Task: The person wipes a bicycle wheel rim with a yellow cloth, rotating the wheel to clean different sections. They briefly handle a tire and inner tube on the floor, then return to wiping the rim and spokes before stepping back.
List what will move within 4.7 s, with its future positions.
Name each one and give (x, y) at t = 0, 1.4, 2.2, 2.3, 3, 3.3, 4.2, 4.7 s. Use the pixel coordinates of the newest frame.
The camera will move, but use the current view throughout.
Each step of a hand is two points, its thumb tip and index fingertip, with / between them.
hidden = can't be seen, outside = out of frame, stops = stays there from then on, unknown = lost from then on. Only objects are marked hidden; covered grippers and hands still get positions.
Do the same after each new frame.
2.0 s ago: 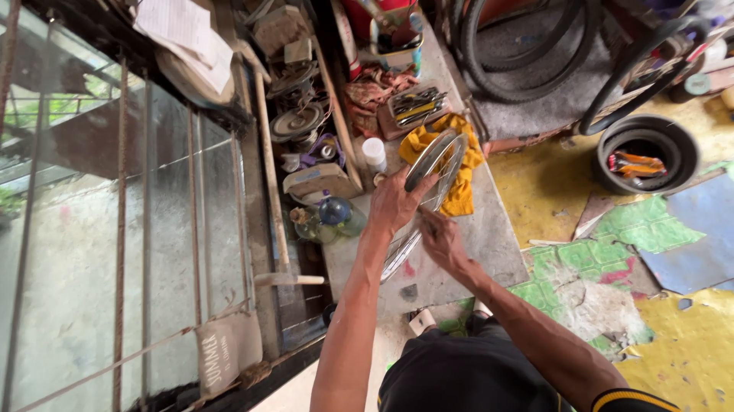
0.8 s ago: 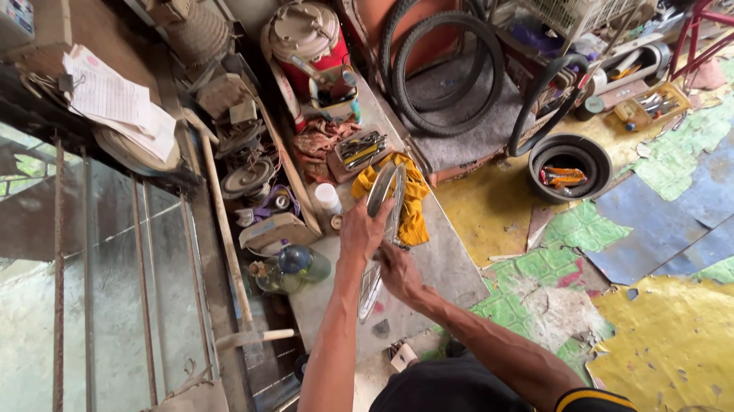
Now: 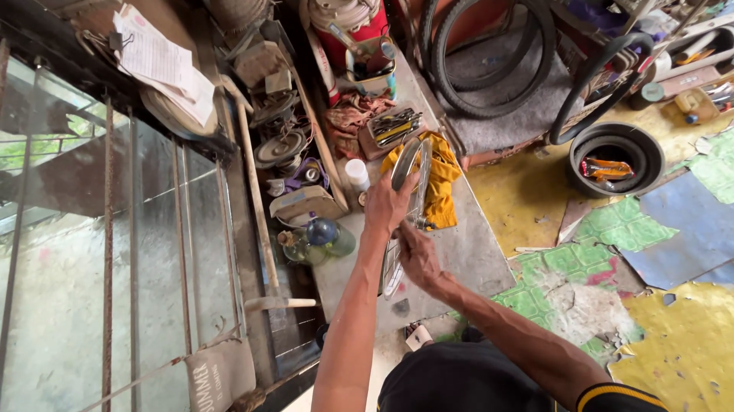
left hand: (416, 174)/(399, 179) (429, 181)/(413, 174) (427, 183)/(409, 180) (429, 182)/(410, 182) (427, 186)/(407, 181) (428, 187)/(411, 182) (420, 199)/(405, 195) (417, 192)/(401, 181)
right hand: (404, 233)/(399, 225) (419, 231)/(415, 214) (418, 252)/(405, 236) (414, 259)/(399, 243) (413, 256)/(400, 239) (409, 268)/(397, 250) stops

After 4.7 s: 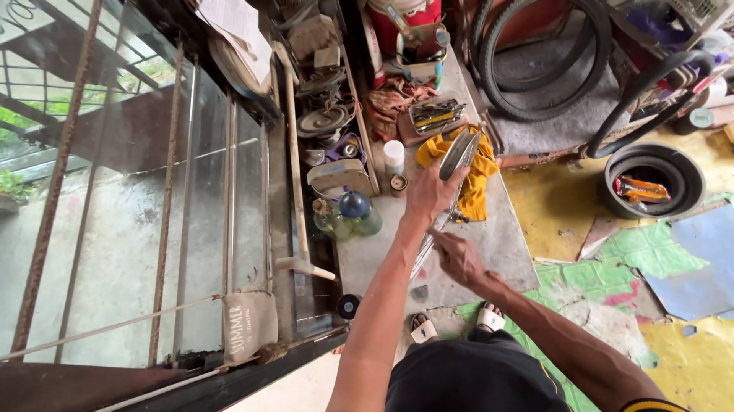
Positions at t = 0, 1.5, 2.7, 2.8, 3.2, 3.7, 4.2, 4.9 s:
silver spoked bicycle wheel: (445, 201) (443, 190) (450, 188) (452, 190) (455, 182) (453, 184) (449, 194) (441, 196)
left hand: (467, 169)/(449, 160) (461, 141)/(440, 146) (474, 144)/(454, 141) (475, 148)/(453, 146) (468, 148)/(449, 148) (470, 154)/(450, 155) (471, 153)/(452, 149) (453, 169)/(442, 161)
right hand: (443, 245)/(428, 227) (435, 226)/(429, 209) (447, 220)/(440, 203) (450, 223)/(440, 211) (455, 213)/(449, 198) (450, 225)/(444, 210) (452, 222)/(445, 204) (431, 239)/(425, 222)

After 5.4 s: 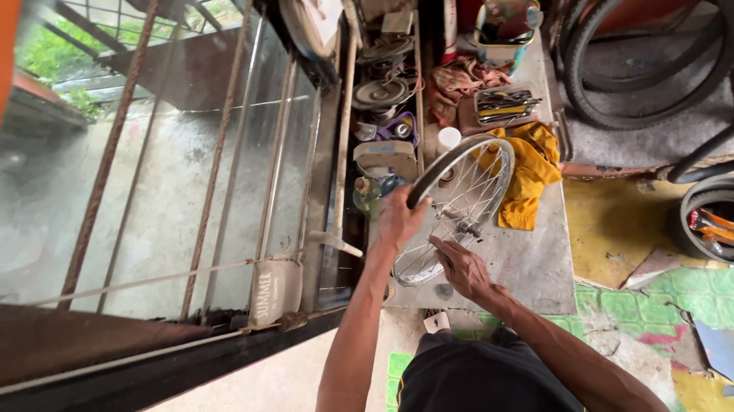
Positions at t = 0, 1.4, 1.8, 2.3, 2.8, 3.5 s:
silver spoked bicycle wheel: (453, 212) (426, 185) (429, 183) (428, 186) (428, 186) hidden
left hand: (429, 200)/(421, 195) (403, 154)/(390, 155) (399, 152)/(373, 141) (419, 151)/(380, 123) (605, 225)/(584, 172) outside
right hand: (437, 254)/(430, 236) (465, 239)/(460, 229) (471, 257)/(493, 227) (511, 257)/(529, 244) (628, 257)/(627, 246) outside

